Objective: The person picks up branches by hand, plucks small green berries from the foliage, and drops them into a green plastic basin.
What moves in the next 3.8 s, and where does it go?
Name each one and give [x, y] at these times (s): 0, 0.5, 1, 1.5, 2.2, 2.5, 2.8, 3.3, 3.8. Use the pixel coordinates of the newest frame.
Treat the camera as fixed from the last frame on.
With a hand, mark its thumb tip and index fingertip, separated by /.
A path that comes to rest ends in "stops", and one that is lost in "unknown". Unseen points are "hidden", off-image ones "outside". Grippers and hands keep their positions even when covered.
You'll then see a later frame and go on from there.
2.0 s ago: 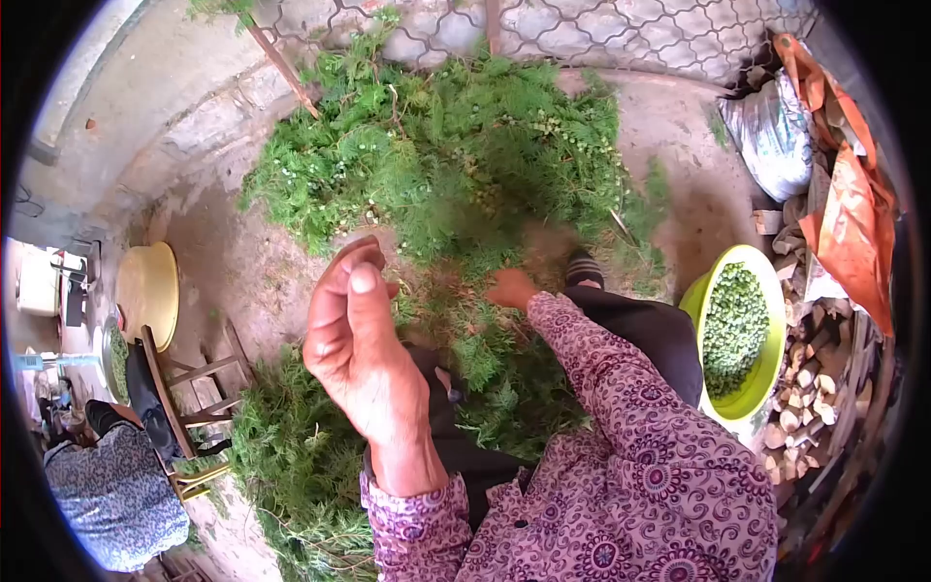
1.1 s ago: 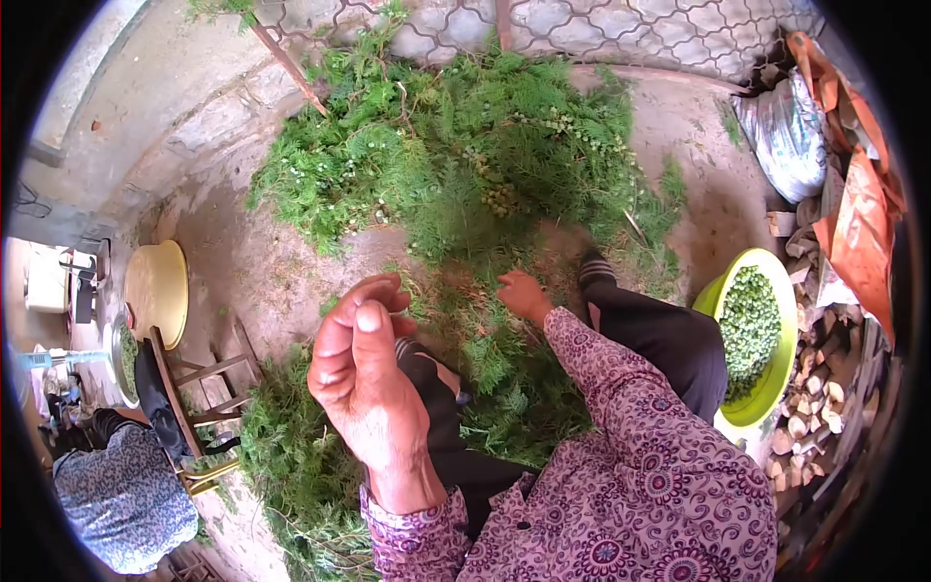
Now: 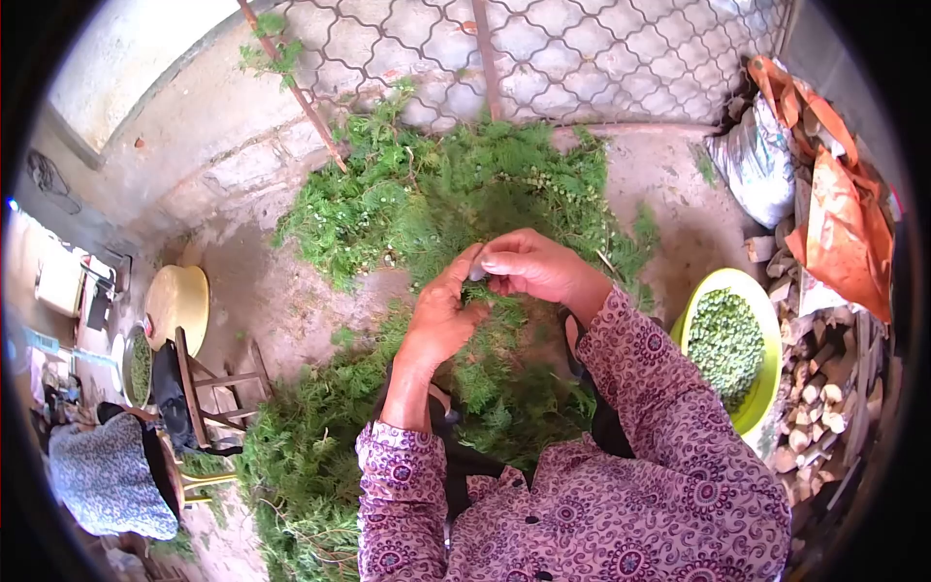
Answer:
small green cypress sprig: [492, 313] [490, 285] [486, 266] [478, 274] [486, 272] [471, 300] [449, 286] [447, 305] [312, 483]
few small green berries: hidden hidden hidden [510, 257] [520, 244] [524, 238] [531, 251] [652, 241] hidden
left hand: [484, 305]/[478, 249] [456, 250]/[450, 242] [485, 255]/[485, 249] [482, 262]/[484, 254] [493, 265]/[493, 260] [437, 241]/[448, 245] [387, 246]/[394, 247] [383, 265]/[395, 263] [254, 447]/[242, 439]
right hand: [487, 256]/[475, 268] [543, 209]/[528, 213] [501, 280]/[505, 260] [519, 259]/[511, 259] [512, 261]/[510, 273] [538, 233]/[521, 229] [530, 232]/[521, 239] [659, 222]/[647, 222] [733, 369]/[730, 369]

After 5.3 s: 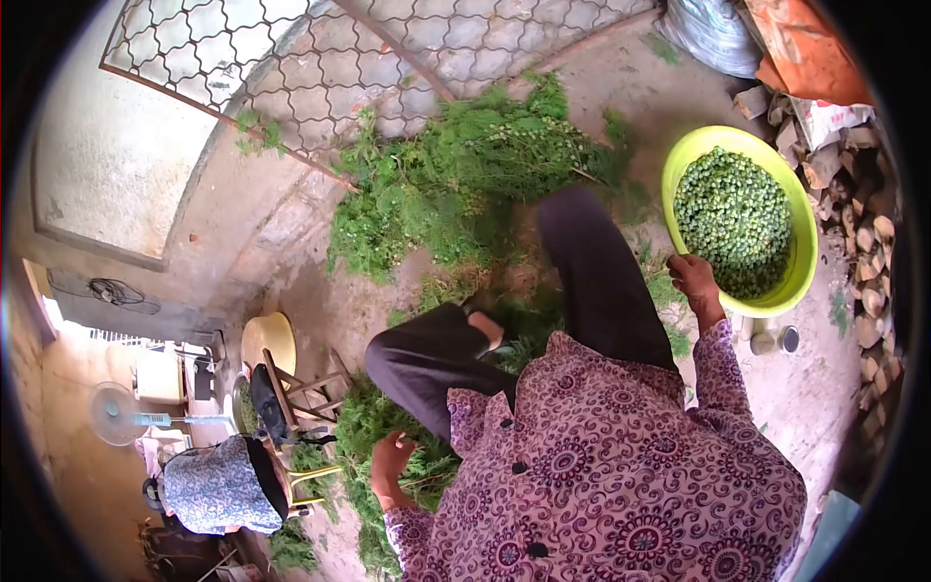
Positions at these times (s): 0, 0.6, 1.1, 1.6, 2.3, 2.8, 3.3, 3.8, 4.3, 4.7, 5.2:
short thin cypress sprig: hidden hidden hidden hidden hidden hidden [467, 228] [482, 218] [479, 219] [479, 228] [482, 218]
left hand: [415, 444]/[401, 431] [408, 443]/[395, 430] [416, 440]/[404, 429] [412, 451]/[398, 440] [421, 305]/[415, 297] [467, 230]/[460, 219] [471, 234]/[462, 231] [481, 226]/[482, 222] [476, 218]/[477, 218] [473, 226]/[475, 223] [483, 221]/[484, 217]
right hand: [673, 257]/[670, 264] [669, 268]/[665, 275] [655, 268]/[655, 276] [662, 255]/[660, 264] [519, 179]/[528, 183] [489, 233]/[494, 232] [494, 235]/[498, 238] [483, 205]/[484, 214] [483, 226]/[486, 222] [483, 221]/[481, 216] [487, 211]/[488, 204]

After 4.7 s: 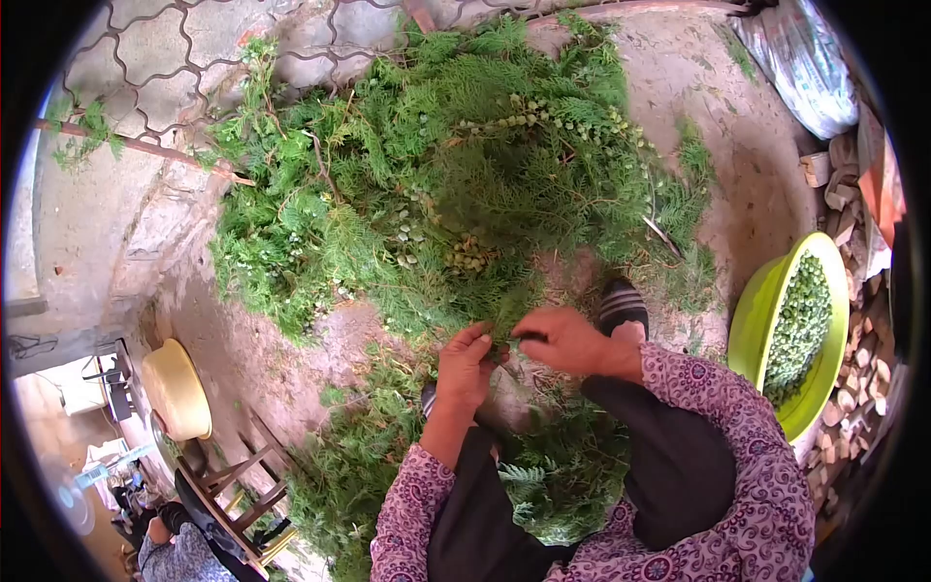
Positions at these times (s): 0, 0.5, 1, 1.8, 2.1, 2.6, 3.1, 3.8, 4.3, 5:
short thin cypress sprig: [499, 340] [520, 343] [520, 343] [533, 348] [443, 324] [348, 330] hidden hidden hidden hidden
small green cypress frond: hidden hidden hidden hidden hidden hidden [436, 293] [444, 288] [515, 340] [520, 339]
left hand: [489, 336]/[490, 325] [520, 347]/[521, 337] [521, 345]/[522, 354] [532, 347]/[531, 359] [417, 299]/[429, 311] [343, 348]/[348, 354] [437, 328]/[414, 305] [439, 317]/[438, 309] [511, 376]/[514, 361] [488, 302]/[473, 318]
right hand: [525, 355]/[518, 340] [535, 336]/[533, 312] [537, 345]/[536, 336] [545, 340]/[543, 338] [568, 304]/[564, 300] [563, 317]/[556, 317] [561, 320]/[555, 321] stops

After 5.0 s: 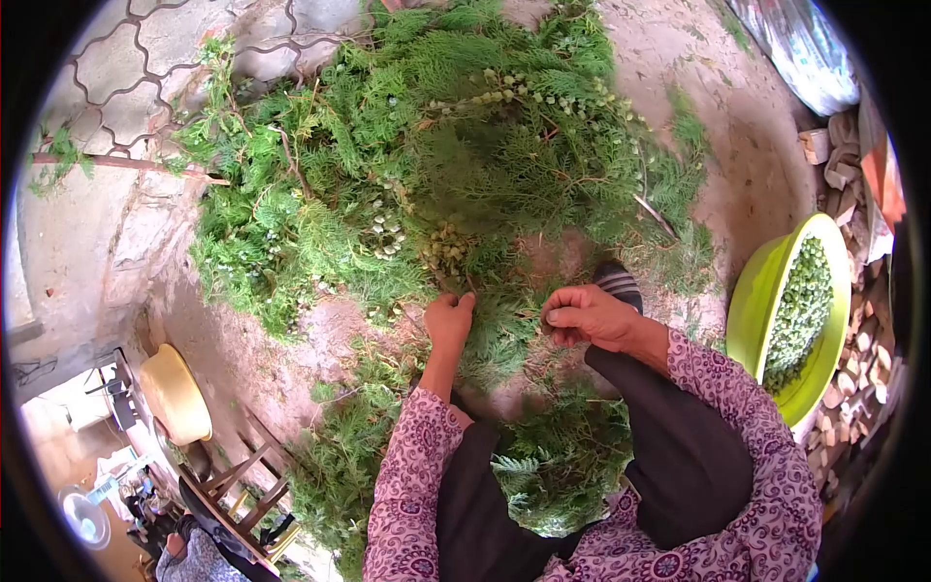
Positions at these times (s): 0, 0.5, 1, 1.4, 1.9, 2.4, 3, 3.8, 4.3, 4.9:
bushy cypress branch with brown stem: [465, 271] [446, 376] outside outside [406, 545] outside [327, 549] outside outside outside
left hand: [471, 292]/[457, 309] [394, 365]/[404, 355] outside [254, 568]/[227, 540] [284, 540]/[256, 477] [278, 526]/[262, 487] [267, 505]/[273, 466] [267, 555]/[265, 540] [255, 547]/[258, 508] [268, 575]/[274, 533]
right hand: [550, 314]/[545, 319] [598, 321]/[590, 323] unknown

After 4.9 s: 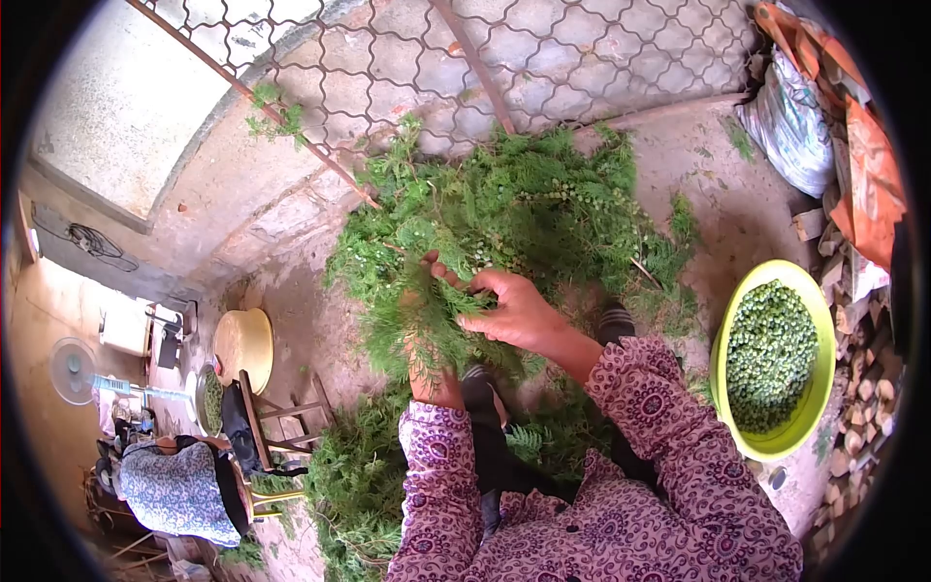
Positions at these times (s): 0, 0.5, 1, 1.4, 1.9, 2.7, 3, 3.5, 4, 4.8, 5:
bushy cypress branch with brown stem: [420, 306] [397, 314] [408, 317] [419, 316] [477, 306] [491, 315] [456, 297] [460, 297] [463, 299] [451, 307] [441, 307]
left hand: [420, 264]/[434, 253] [366, 281]/[379, 268] [375, 277]/[384, 268] [406, 269]/[426, 255] [457, 288]/[495, 271] [476, 281]/[496, 279] [426, 271]/[450, 267] [433, 273]/[462, 272] [438, 278]/[478, 283] unknown
right hand: [463, 320]/[469, 298] [484, 327]/[484, 336] [494, 288]/[489, 290] [482, 321]/[488, 295] [522, 260]/[522, 264] [522, 297]/[524, 301] [541, 232]/[533, 233] [490, 269]/[490, 282] [490, 278]/[486, 278] [503, 297]/[500, 278] [505, 292]/[498, 283]

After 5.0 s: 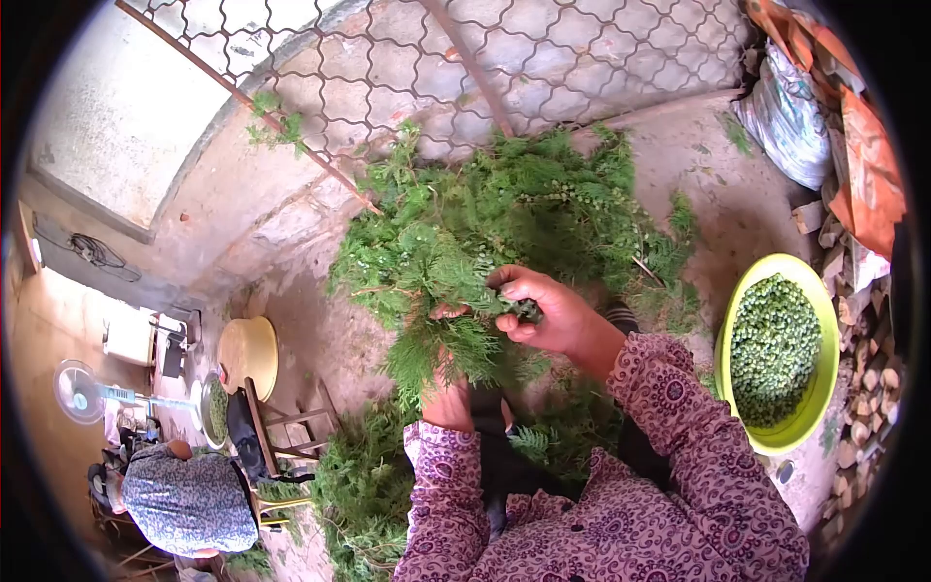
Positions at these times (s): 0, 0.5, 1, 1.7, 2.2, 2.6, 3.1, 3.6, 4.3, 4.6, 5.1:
bushy cypress branch with brown stem: [445, 308] hidden hidden [460, 310] [464, 311] [476, 312] [465, 322] [387, 461] hidden hidden hidden
handful of green berries: [522, 308] [516, 303] [538, 278] [549, 271] [550, 270] [595, 248] hidden hidden hidden hidden hidden
right hand: [508, 292]/[500, 284] [500, 283]/[492, 280] [527, 247]/[523, 257] [540, 235]/[532, 254] [541, 233]/[533, 254] [592, 210]/[581, 227] [785, 328]/[793, 330] [686, 313]/[693, 308] [546, 353]/[545, 349] [555, 362]/[555, 360] [553, 354]/[553, 353]

